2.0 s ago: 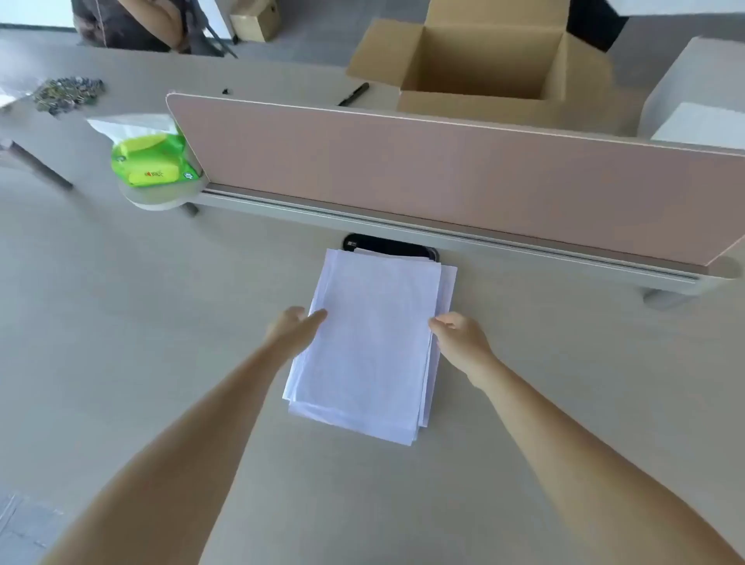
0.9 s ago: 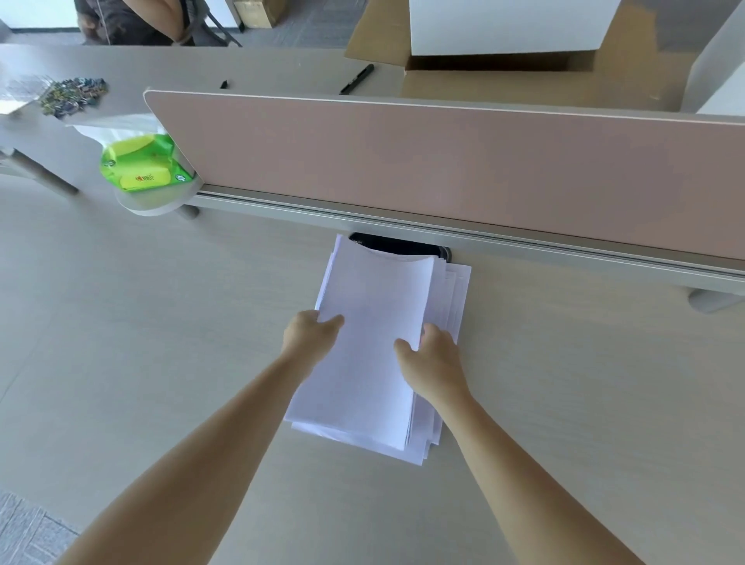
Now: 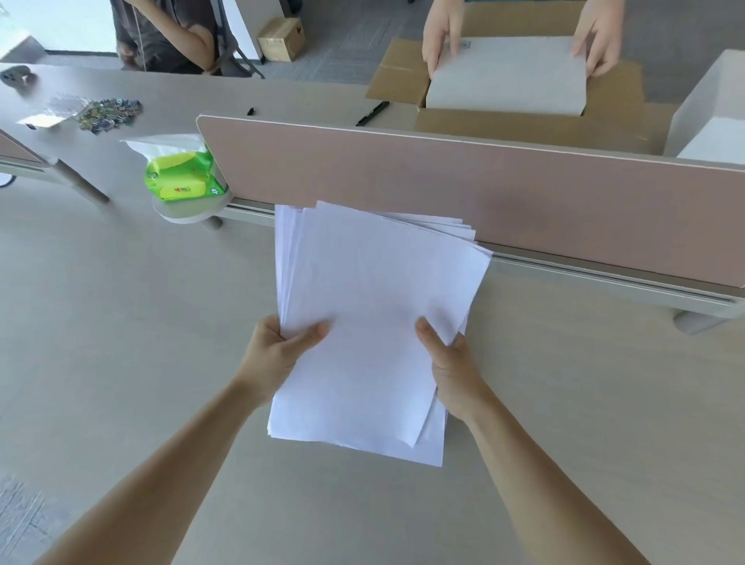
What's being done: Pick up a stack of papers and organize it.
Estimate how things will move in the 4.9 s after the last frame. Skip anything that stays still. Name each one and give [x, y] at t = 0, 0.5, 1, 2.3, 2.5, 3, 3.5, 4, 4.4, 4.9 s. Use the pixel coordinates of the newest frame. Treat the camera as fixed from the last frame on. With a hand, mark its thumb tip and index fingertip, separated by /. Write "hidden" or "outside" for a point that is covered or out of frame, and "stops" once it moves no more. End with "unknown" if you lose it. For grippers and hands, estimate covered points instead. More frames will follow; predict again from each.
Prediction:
stack of white papers: [370, 326] [186, 342] [60, 463] [18, 495] [18, 495] [22, 498] [2, 506] [24, 494] [11, 500] [6, 495]
left hand: [331, 323]/[332, 324] [149, 361]/[150, 374] outside/[34, 445] outside/[8, 447] outside/[4, 458] outside outside outside/[6, 443] outside outside
right hand: [414, 316]/[404, 325] [230, 367]/[241, 373] [103, 466]/[109, 447] [57, 467]/[114, 462] [87, 461]/[100, 473] [113, 436]/[112, 459] [89, 450]/[80, 469] [77, 451]/[94, 463] [65, 443]/[83, 492] [91, 414]/[79, 448]

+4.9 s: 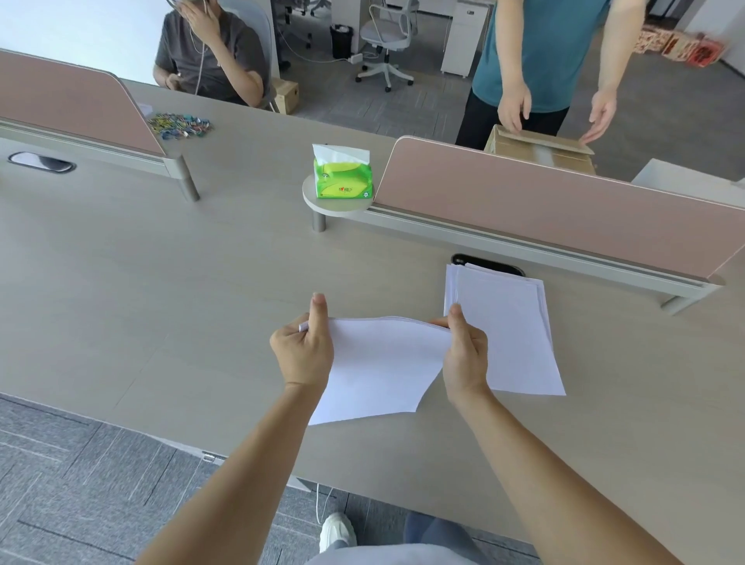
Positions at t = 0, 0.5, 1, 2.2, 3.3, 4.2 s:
stack of white papers: [375, 366] [381, 318] [318, 299] outside outside outside
left hand: [322, 296]/[302, 340] [272, 216]/[260, 274] [254, 269]/[232, 345] outside outside outside
right hand: [451, 301]/[422, 333] [427, 272]/[438, 307] [358, 212]/[375, 253] outside outside outside

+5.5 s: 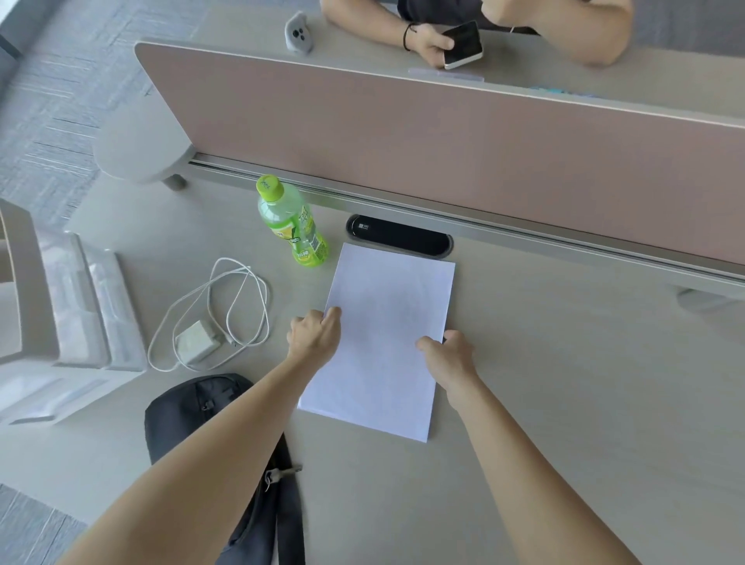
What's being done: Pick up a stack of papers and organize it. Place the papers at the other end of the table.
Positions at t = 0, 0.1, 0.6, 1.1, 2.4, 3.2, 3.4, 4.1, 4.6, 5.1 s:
stack of white papers: [382, 338] [381, 337] [376, 337] [372, 382] hidden hidden hidden hidden hidden hidden
left hand: [329, 311]/[331, 334] [331, 308]/[331, 332] [330, 301]/[328, 327] [371, 357]/[361, 373] unknown
right hand: [421, 342]/[428, 349] [421, 339]/[431, 347] [425, 343]/[438, 350] [514, 412]/[512, 426] unknown

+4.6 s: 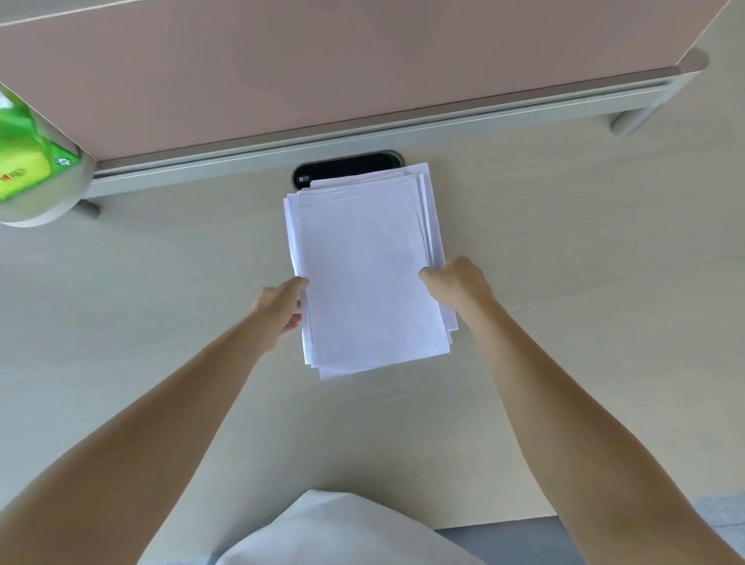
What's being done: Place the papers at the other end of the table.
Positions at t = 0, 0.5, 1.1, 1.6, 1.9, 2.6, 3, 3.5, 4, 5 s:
stack of white papers: [368, 274] [366, 272] [357, 271] [367, 278] [365, 282] [298, 265] [192, 404] [95, 522] outside outside
left hand: [306, 284]/[307, 299] [322, 272]/[315, 290] [320, 272]/[310, 284] [320, 276]/[321, 283] [323, 278]/[315, 280] [239, 281]/[240, 311] [153, 402]/[136, 389] [61, 493]/[66, 488] outside outside
right hand: [435, 279]/[447, 283] [421, 276]/[434, 287] [396, 274]/[406, 285] [409, 294]/[401, 295] [406, 290]/[406, 291] [350, 307]/[343, 294] [238, 403]/[239, 396] [179, 467]/[160, 489] [5, 556]/outside outside

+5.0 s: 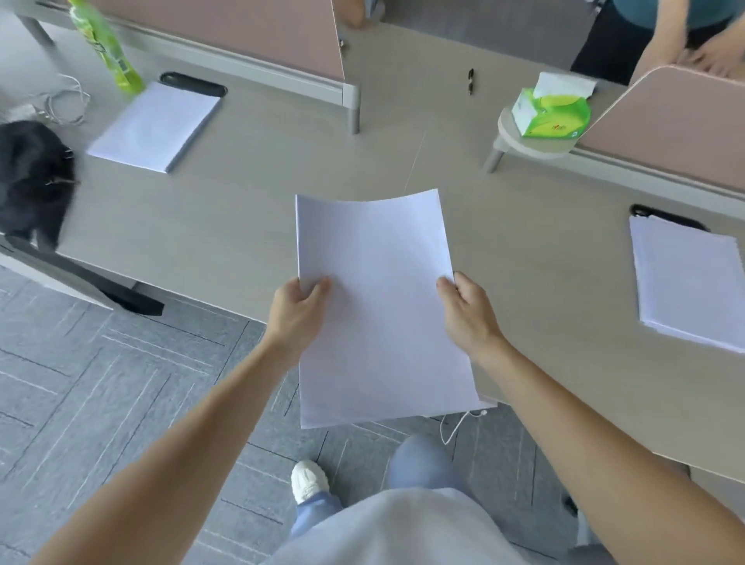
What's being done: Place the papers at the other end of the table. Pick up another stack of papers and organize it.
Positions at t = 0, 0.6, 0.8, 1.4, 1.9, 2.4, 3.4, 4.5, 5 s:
stack of white papers: [382, 309] [360, 232] [366, 214] [361, 208] [360, 206] [359, 200] [345, 184] stops
stack of white papers: [689, 282] [689, 282] [689, 282] [689, 282] [689, 282] [689, 282] [689, 282] [689, 282] [639, 292]
left hand: [325, 280]/[334, 297] [327, 180]/[330, 191] [332, 160]/[333, 173] [337, 159]/[337, 170] [334, 164]/[324, 174] [321, 168]/[319, 177] [494, 232]/[495, 239] [708, 287]/[707, 293] [685, 262]/[686, 271]
right hand: [444, 281]/[458, 296] [419, 208]/[424, 220] [419, 190]/[419, 199] [390, 179]/[393, 195] [384, 183]/[395, 197] [380, 197]/[399, 211] [594, 304]/[581, 305] outside outside

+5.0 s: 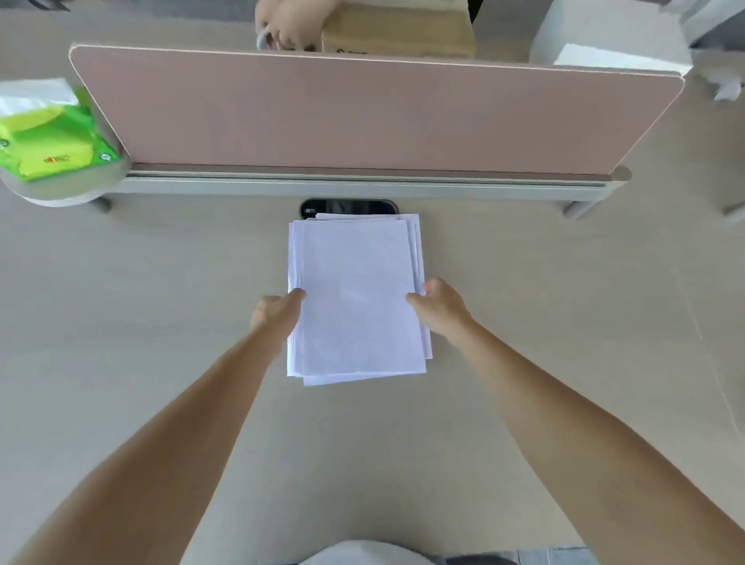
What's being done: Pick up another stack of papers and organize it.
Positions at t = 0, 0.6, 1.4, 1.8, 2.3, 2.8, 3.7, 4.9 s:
stack of white papers: [356, 297] [345, 305] [347, 315] [302, 291] [231, 346] [231, 369] [223, 365] [233, 362]
left hand: [299, 294]/[291, 312] [310, 298]/[303, 312] [315, 302]/[295, 314] [270, 285]/[261, 290] [86, 411]/[81, 382] [34, 452]/[49, 414] outside/[13, 413] outside
right hand: [416, 298]/[430, 300] [402, 287]/[416, 289] [402, 301]/[394, 295] [367, 311]/[355, 300] [230, 396]/[247, 419] [160, 435]/[173, 414] [114, 442]/[166, 421] [188, 389]/[189, 359]

